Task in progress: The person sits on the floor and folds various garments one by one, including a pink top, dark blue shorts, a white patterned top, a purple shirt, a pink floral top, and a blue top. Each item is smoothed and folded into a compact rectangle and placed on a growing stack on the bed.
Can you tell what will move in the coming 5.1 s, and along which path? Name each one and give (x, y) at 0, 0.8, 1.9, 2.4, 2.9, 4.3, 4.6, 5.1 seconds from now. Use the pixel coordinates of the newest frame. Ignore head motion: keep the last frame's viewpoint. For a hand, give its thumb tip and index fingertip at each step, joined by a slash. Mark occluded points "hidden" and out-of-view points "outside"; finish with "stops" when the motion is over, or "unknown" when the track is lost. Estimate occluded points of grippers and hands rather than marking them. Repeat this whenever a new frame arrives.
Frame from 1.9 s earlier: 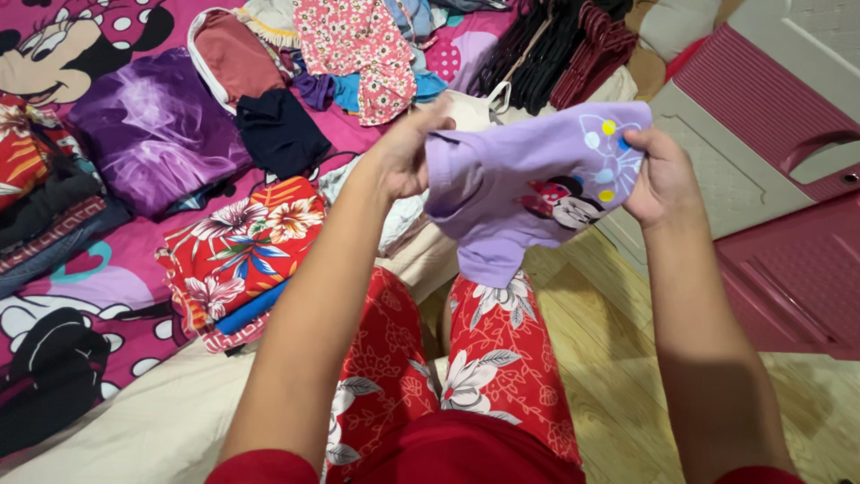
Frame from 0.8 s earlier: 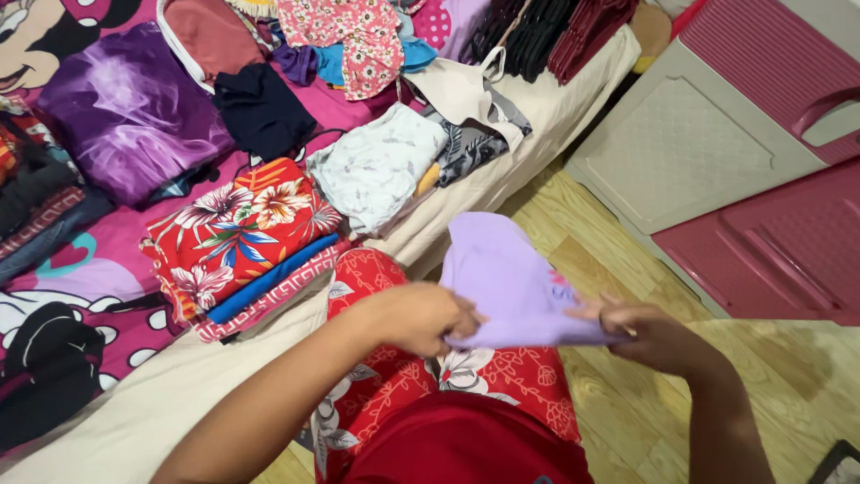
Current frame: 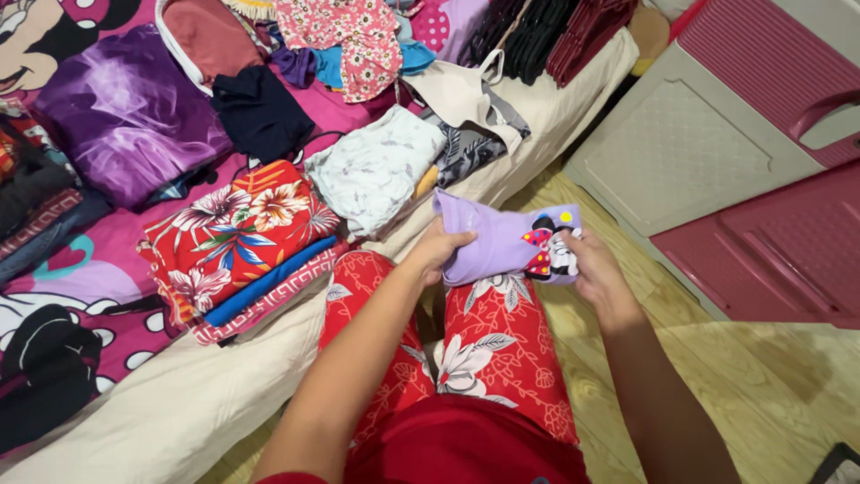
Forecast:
lavender Minnie Mouse shirt: (508, 245) (490, 248) (527, 216) (542, 194) (502, 278) (506, 276) (508, 273) (504, 278)
left hand: (479, 233)/(480, 215) (474, 318)/(440, 301) (471, 174)/(494, 155) (491, 239)/(478, 215) (466, 247)/(450, 238) (465, 285)/(483, 281) (462, 298)/(482, 287) (449, 299)/(467, 293)
right hand: (566, 229)/(556, 226) (537, 244)/(550, 231) (594, 190)/(574, 181) (617, 220)/(607, 199) (558, 261)/(550, 255) (553, 280)/(550, 285) (571, 263)/(564, 274) (575, 273)/(578, 265)

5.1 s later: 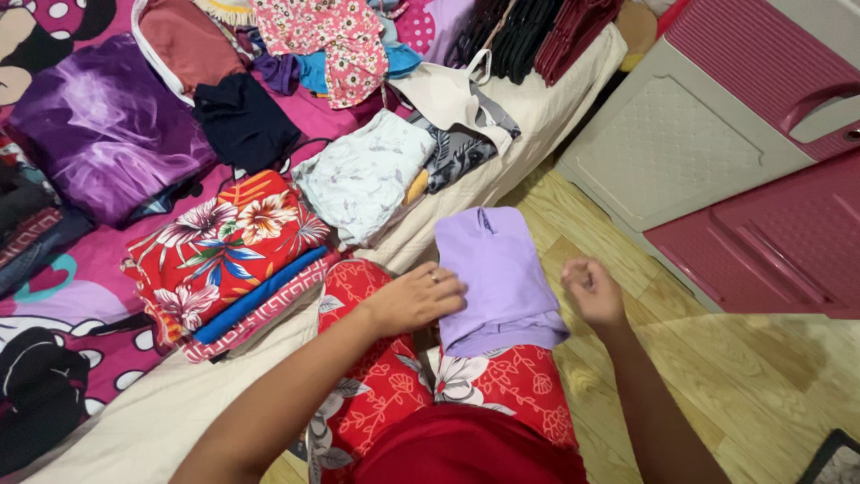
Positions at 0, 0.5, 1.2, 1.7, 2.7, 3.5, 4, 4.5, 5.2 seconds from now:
lavender Minnie Mouse shirt: (497, 282) (502, 283) (493, 244) (450, 206) (363, 118) (344, 166) stops
pink floral top: (329, 36) (329, 36) (329, 36) (329, 36) outside (322, 7) (456, 157) (478, 239) (514, 174)
left hand: (443, 305)/(461, 299) (445, 315)/(490, 305) (443, 245)/(433, 244) (419, 215)/(383, 198) (408, 184)/(393, 155) (403, 178)/(388, 151) (462, 233)/(483, 179) (450, 180)/(462, 176) (435, 162)/(443, 149)
right hand: (569, 274)/(571, 266) (544, 310)/(535, 278) (545, 244)/(553, 248) (506, 203)/(516, 189) (398, 118)/(395, 112) (439, 164)/(430, 184) (505, 181)/(487, 180) (517, 200)/(514, 170) (675, 35)/(661, 26)

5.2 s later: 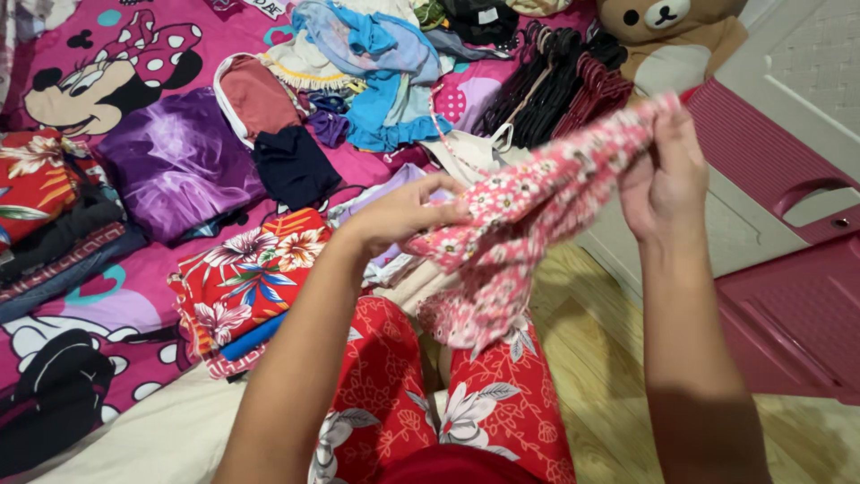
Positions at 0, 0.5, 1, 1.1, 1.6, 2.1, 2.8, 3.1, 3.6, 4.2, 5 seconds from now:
pink floral top: (524, 215) (470, 211) (493, 215) (502, 201) (542, 216) (551, 218) (575, 258) (547, 308) (537, 288) (526, 309) (535, 309)
left hand: (455, 205)/(462, 195) (413, 150)/(407, 108) (384, 160)/(409, 144) (376, 146)/(410, 123) (486, 181)/(500, 163) (557, 171)/(559, 149) (487, 268)/(496, 234) (486, 320)/(494, 315) (474, 283)/(476, 287) (479, 331)/(486, 317) (469, 287)/(449, 286)
right hand: (664, 114)/(652, 106) (601, 166)/(591, 140) (639, 169)/(645, 154) (653, 142)/(651, 133) (713, 151)/(695, 154) (606, 204)/(591, 199) (645, 285)/(644, 268) (602, 342)/(587, 327) (611, 310)/(606, 296) (616, 367)/(609, 342) (615, 332)/(609, 318)

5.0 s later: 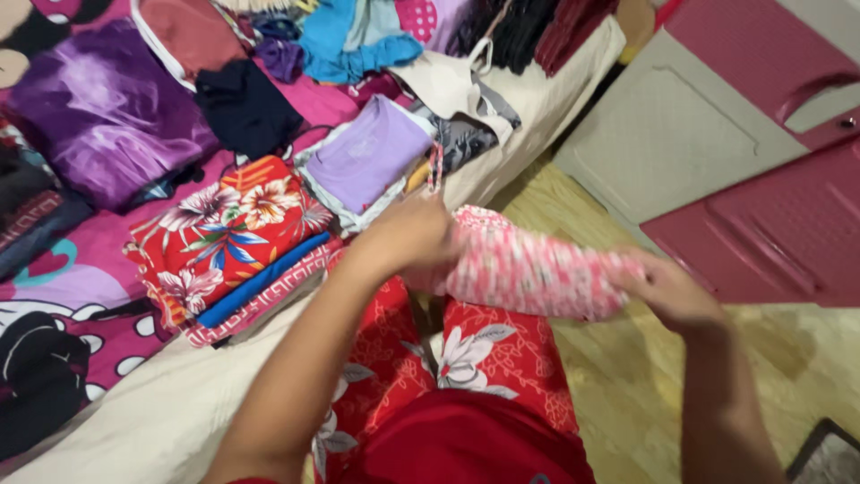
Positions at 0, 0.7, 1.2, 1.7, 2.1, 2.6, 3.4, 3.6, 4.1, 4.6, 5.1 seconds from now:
pink floral top: (527, 269) (515, 262) (543, 139) (486, 302) (494, 317) (493, 307) (473, 246) (477, 251) (448, 184) (291, 89) (290, 90)
left hand: (454, 245)/(432, 245) (521, 255)/(501, 219) (431, 177)/(459, 179) (504, 202)/(491, 212) (499, 250)/(492, 239) (564, 220)/(580, 203) (489, 260)/(474, 236) (475, 246)/(449, 233) (442, 193)/(431, 183) (277, 118)/(271, 111) (291, 122)/(284, 121)
right hand: (607, 281)/(600, 266) (558, 260)/(538, 253) (601, 210)/(590, 195) (525, 379)/(491, 371) (515, 395)/(500, 390) (524, 381)/(471, 363) (490, 244)/(481, 212) (489, 267)/(484, 231) (510, 220)/(525, 187) (370, 113)/(359, 90) (353, 93)/(339, 85)

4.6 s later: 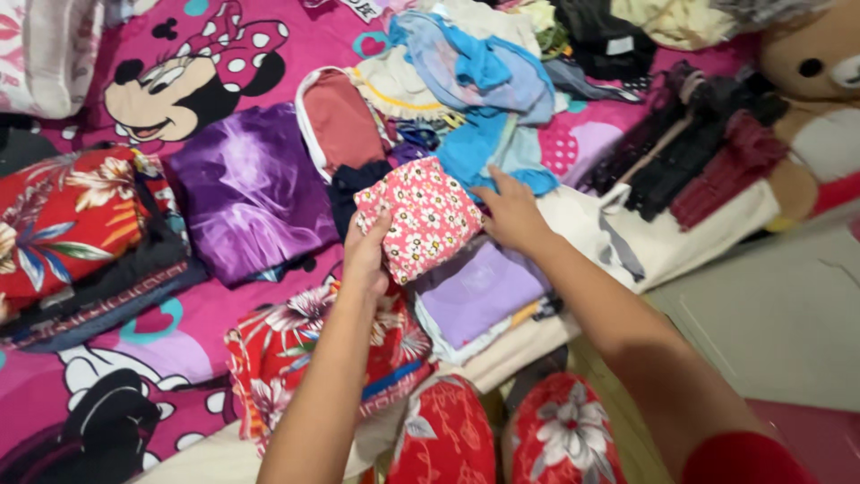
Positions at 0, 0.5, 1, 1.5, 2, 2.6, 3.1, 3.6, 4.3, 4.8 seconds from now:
pink floral top: (421, 218) (413, 201) (439, 163) (440, 171) (431, 179) stops
blue ruffled top: (481, 97) (481, 97) (481, 97) (483, 96) (492, 164) (757, 318) (643, 324) (689, 431) (635, 395) (638, 381)
left hand: (387, 212)/(382, 200) (396, 208)/(388, 201) (485, 226)/(474, 177) (482, 229)/(478, 181) (491, 200)/(472, 172) (665, 322)/(669, 361) (665, 356)/(696, 401) outside/(685, 420) (639, 419)/(635, 397) (545, 324)/(584, 333)
right hand: (478, 214)/(472, 188) (459, 177)/(447, 165) (488, 176)/(484, 168) (488, 115)/(487, 104) (570, 220)/(561, 210) outside (608, 399)/(601, 388) (821, 411)/(762, 366) (715, 415)/(673, 380) (781, 394)/(743, 381)

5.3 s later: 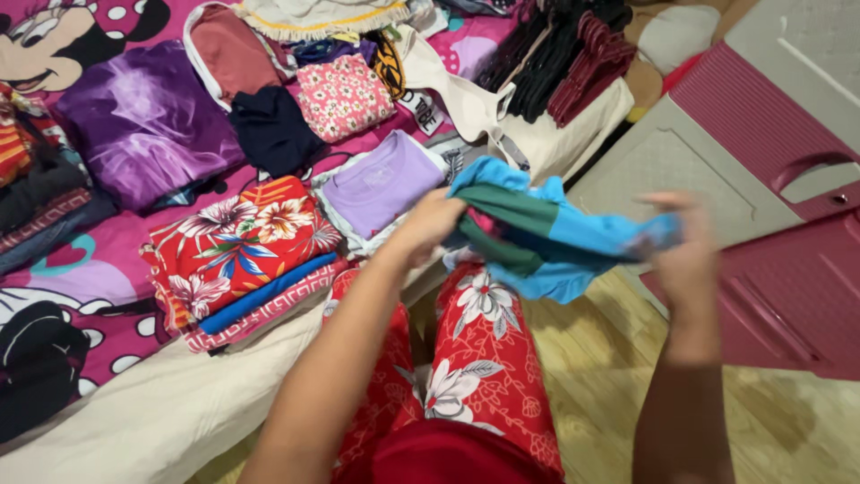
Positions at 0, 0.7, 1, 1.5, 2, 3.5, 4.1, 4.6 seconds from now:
blue ruffled top: (544, 231) (525, 244) (558, 245) (543, 256) (528, 265) (483, 259) (490, 241) (534, 205)
left hand: (475, 199)/(490, 203) (502, 198)/(516, 209) (486, 233)/(478, 201) (516, 247)/(512, 215) (481, 235)/(493, 202) (441, 210)/(422, 213) (465, 175)/(424, 145) (524, 151)/(530, 159)
right hand: (630, 226)/(651, 203) (549, 269)/(566, 223) (632, 202)/(594, 188) (583, 210)/(576, 200) (561, 257)/(586, 217) (551, 238)/(538, 226) (560, 258)/(554, 214) (645, 134)/(615, 135)

